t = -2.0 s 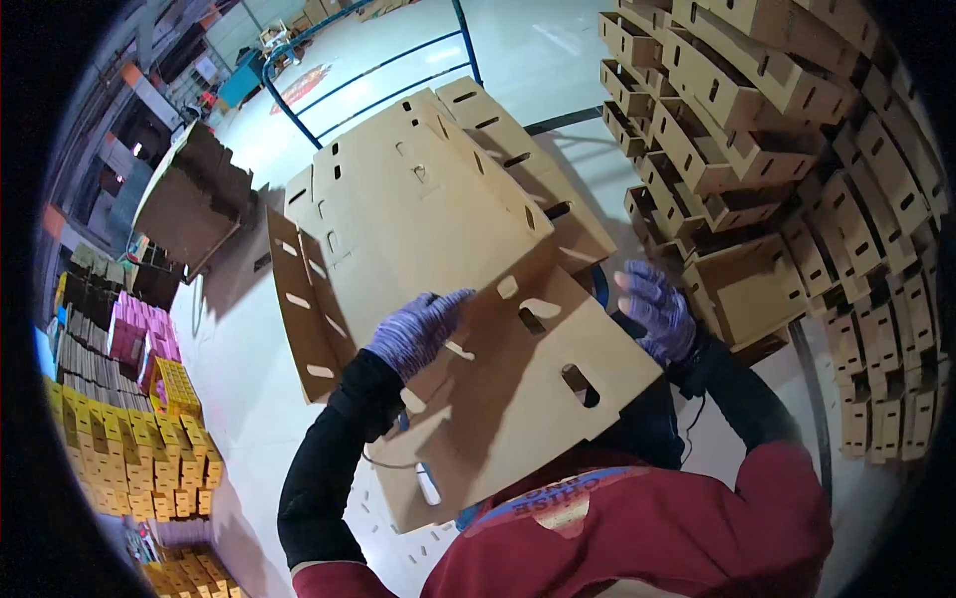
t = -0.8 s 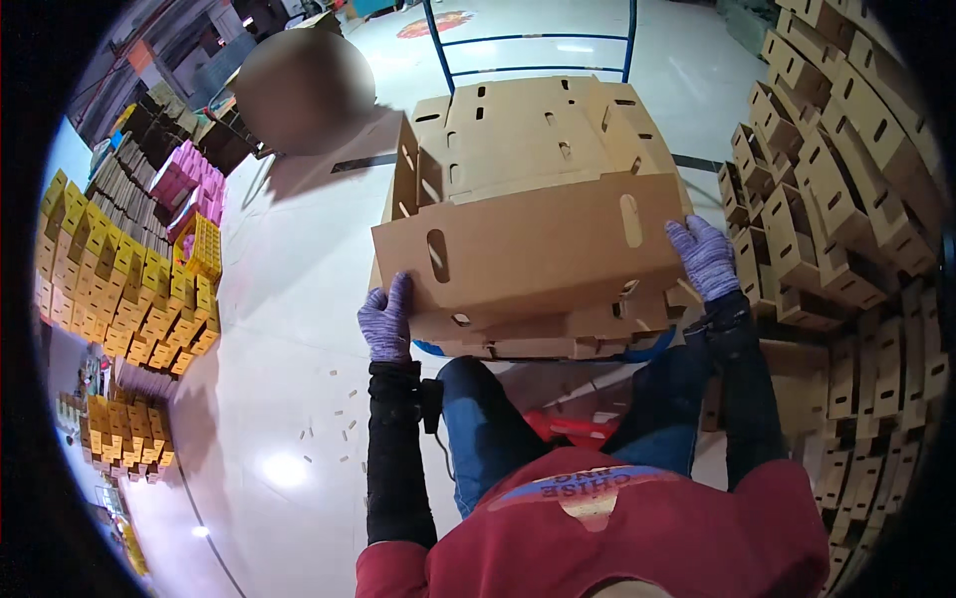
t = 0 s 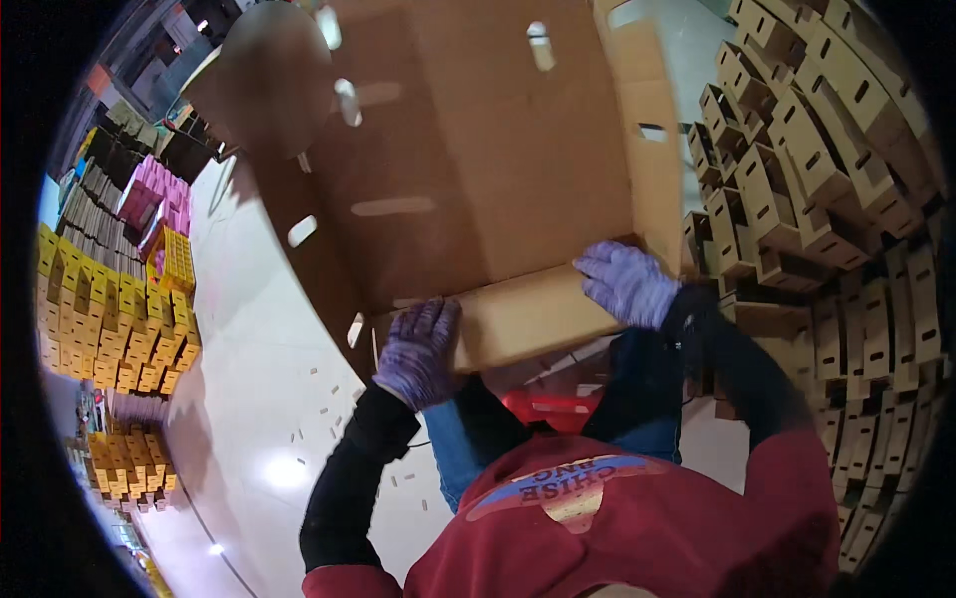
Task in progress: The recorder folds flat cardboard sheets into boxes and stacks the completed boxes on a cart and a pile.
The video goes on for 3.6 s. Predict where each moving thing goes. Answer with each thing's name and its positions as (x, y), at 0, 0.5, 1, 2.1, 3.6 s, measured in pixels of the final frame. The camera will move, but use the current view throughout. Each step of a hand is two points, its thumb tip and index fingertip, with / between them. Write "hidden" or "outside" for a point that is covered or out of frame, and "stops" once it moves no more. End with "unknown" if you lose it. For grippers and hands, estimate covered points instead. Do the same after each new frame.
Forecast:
brown slotted cardboard box: (463, 164) (463, 177) (499, 166) (476, 271) (495, 204)
left hand: (459, 375)/(446, 306) (469, 388)/(457, 321) (594, 257)/(571, 182) (318, 382)/(323, 356) (462, 246)/(475, 226)
right hand: (583, 287)/(577, 267) (591, 305)/(584, 282) (565, 355)/(550, 328) (634, 239)/(618, 217) (617, 198)/(614, 176)

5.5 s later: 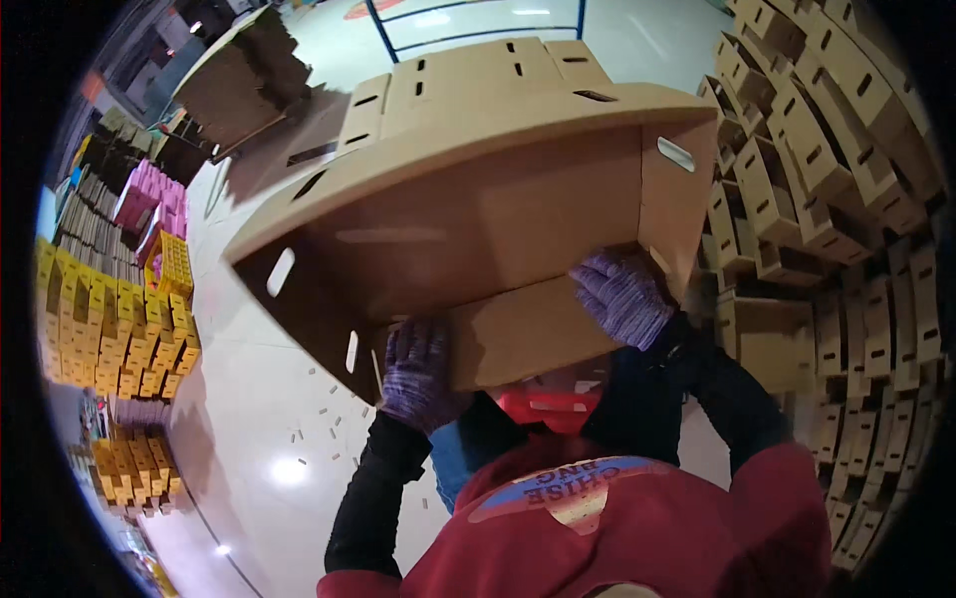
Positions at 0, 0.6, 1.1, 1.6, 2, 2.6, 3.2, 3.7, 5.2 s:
brown slotted cardboard box: (478, 232) (576, 199) (790, 320) (806, 349) (802, 342) stops
brown slotted cardboard box: (478, 90) (478, 90) (478, 90) (478, 90) (478, 90) (478, 90) (472, 203) (368, 294) (508, 258)
left hand: (469, 387)/(440, 324) (425, 325)/(431, 300) (516, 326)/(533, 310) (548, 369)/(558, 361) (555, 384)/(558, 374) (311, 265)/(284, 259) (347, 351)/(334, 354) (373, 429)/(373, 428) (509, 292)/(510, 245)
right hand: (585, 297)/(581, 274) (561, 329)/(572, 311) (727, 410)/(740, 400) (768, 387)/(778, 387) (763, 382)/(773, 381) (700, 237)/(707, 222) (696, 256)/(704, 264) (500, 221)/(496, 207) (610, 249)/(628, 233)

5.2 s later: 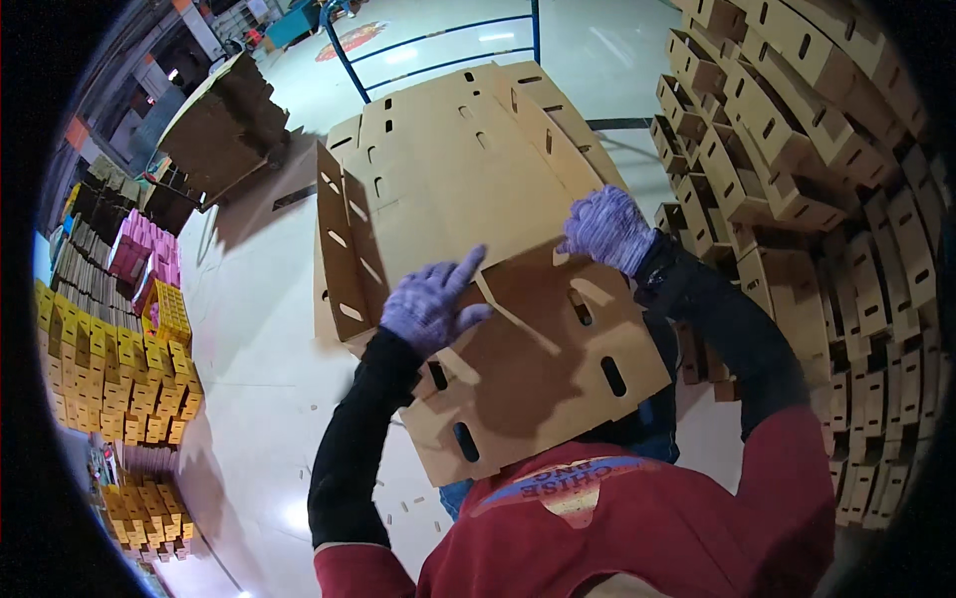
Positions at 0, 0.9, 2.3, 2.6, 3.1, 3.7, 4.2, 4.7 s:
brown slotted cardboard box: (471, 269) (475, 234) (442, 208) (444, 206) (423, 215) (473, 195) (438, 198) (449, 286)
left hand: (477, 302)/(473, 258) (487, 291)/(506, 267) (432, 319)/(411, 253) (436, 347)/(424, 301) (471, 397)/(437, 337) (494, 280)/(468, 221) (538, 217)/(531, 207) (324, 376)/(329, 355)
right hand: (569, 250)/(584, 233) (614, 248)/(610, 189) (543, 186)/(535, 146) (538, 241)/(540, 239) (564, 295)/(560, 273) (589, 266)/(587, 230) (650, 332)/(646, 323) (703, 268)/(699, 251)

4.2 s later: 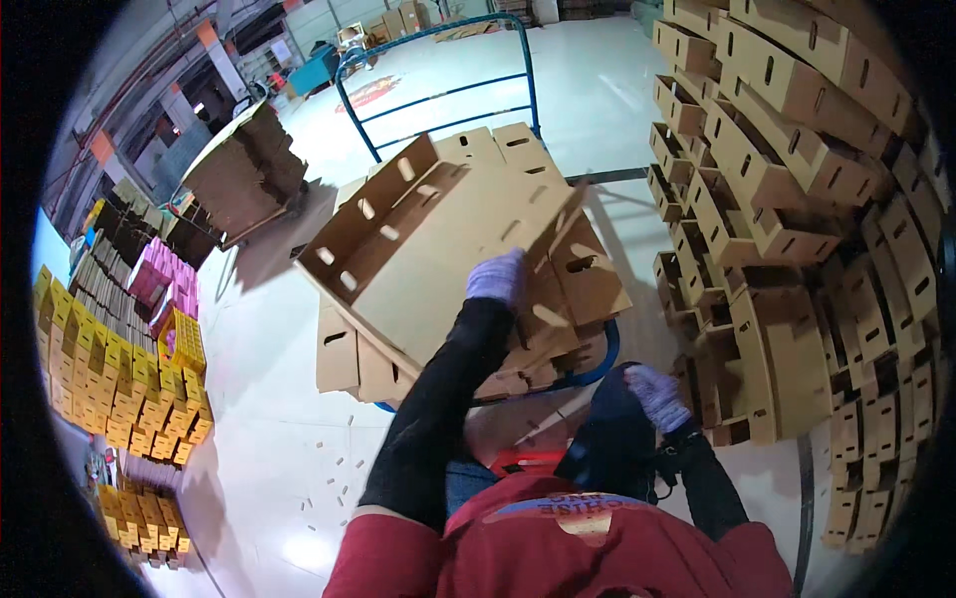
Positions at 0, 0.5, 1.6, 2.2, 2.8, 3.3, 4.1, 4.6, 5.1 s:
brown slotted cardboard box: (441, 254) (449, 336) (449, 305) (459, 285) (407, 273) (421, 285) (426, 284) (442, 312) (435, 272)
left hand: (521, 273)/(515, 264) (327, 404)/(333, 386) (460, 325)/(480, 297) (463, 333)/(486, 311) (314, 391)/(328, 361) (345, 356)/(341, 353) (423, 376)/(417, 345) (453, 435)/(423, 377) (398, 416)/(391, 390)
right hand: (634, 381)/(631, 372) (689, 316)/(684, 299) (563, 320)/(559, 281) (611, 326)/(606, 281) (566, 232)/(572, 233) (557, 246)/(582, 242) (506, 278)/(504, 273) (537, 346)/(534, 321) (517, 328)/(522, 328)

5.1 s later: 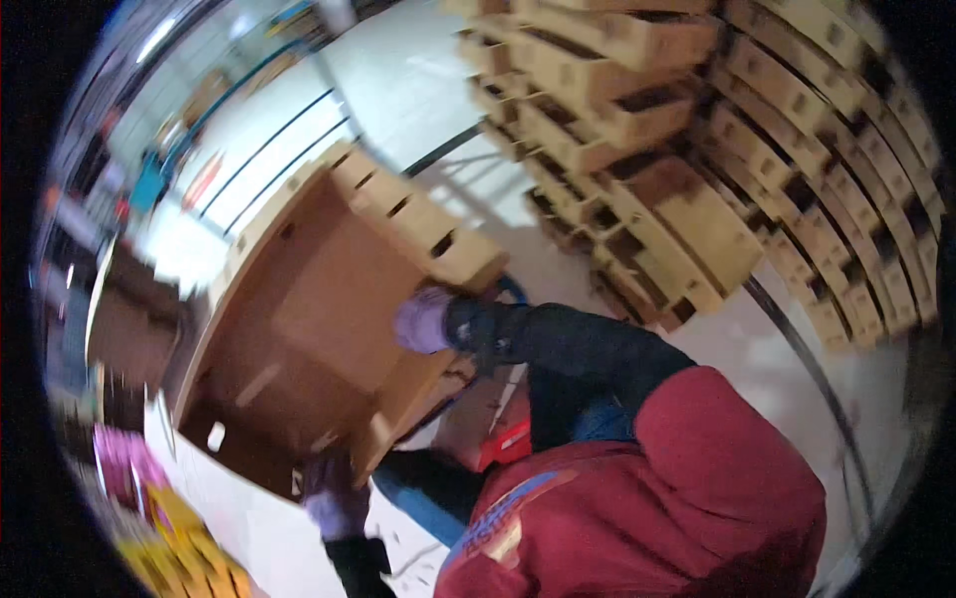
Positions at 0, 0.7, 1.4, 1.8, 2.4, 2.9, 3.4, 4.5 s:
brown slotted cardboard box: (306, 336) (511, 272) (701, 214) (702, 213) (699, 217) (697, 219) (636, 227) (636, 227)
brown slotted cardboard box: (396, 209) (396, 209) (396, 209) (396, 209) (396, 209) (396, 209) (330, 296) (282, 382)
left hand: (362, 480)/(340, 461) (465, 449)/(438, 421) (493, 451)/(490, 444) (496, 456)/(494, 443) (483, 455)/(481, 452) (422, 455)/(419, 451) (277, 436)/(272, 439) (367, 527)/(355, 530)
right hand: (410, 342)/(415, 339) (515, 348)/(518, 343) (724, 245)/(729, 245) (725, 245)/(729, 244) (729, 248)/(734, 249) (736, 248)/(738, 245) (469, 229)/(481, 207) (400, 268)/(399, 262)

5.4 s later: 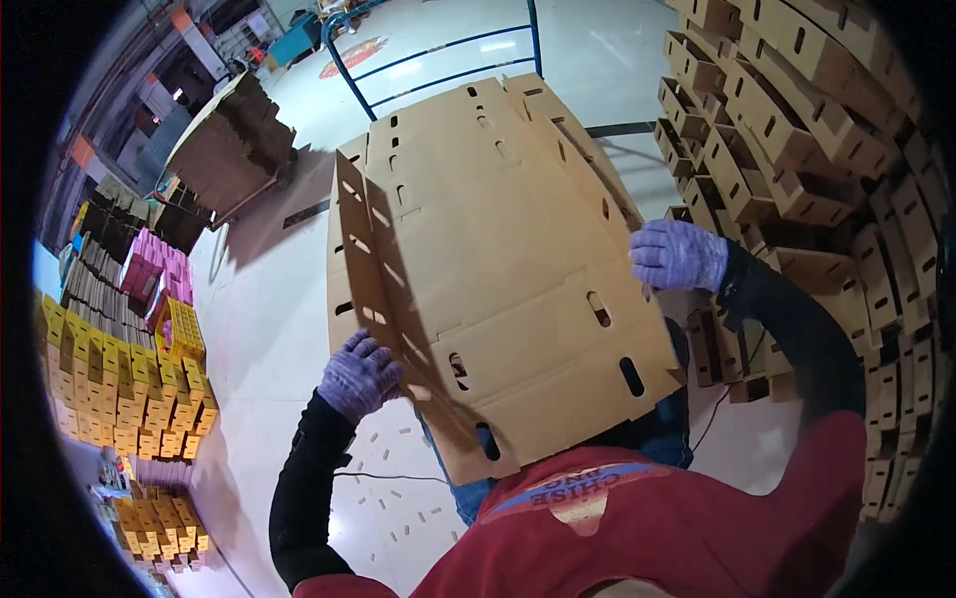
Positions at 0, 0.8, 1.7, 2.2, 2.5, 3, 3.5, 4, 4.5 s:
brown slotted cardboard box: (493, 269) (505, 273) (500, 255) (485, 230) (480, 230) (471, 215) (464, 198) (457, 206) (455, 232)
left hand: (396, 383)/(387, 370) (522, 302)/(530, 283) (514, 317)/(531, 295) (299, 276)/(290, 256) (363, 357)/(356, 338) (344, 314)/(354, 318) (449, 309)/(414, 249) (451, 351)/(441, 302) (476, 391)/(451, 328)
right hand: (655, 275)/(639, 271) (671, 357)/(670, 328) (636, 277)/(636, 227) (612, 221)/(618, 197) (613, 217)/(622, 199) (589, 207)/(607, 194) (577, 208)/(599, 158) (548, 269)/(551, 266) (571, 303)/(561, 281)

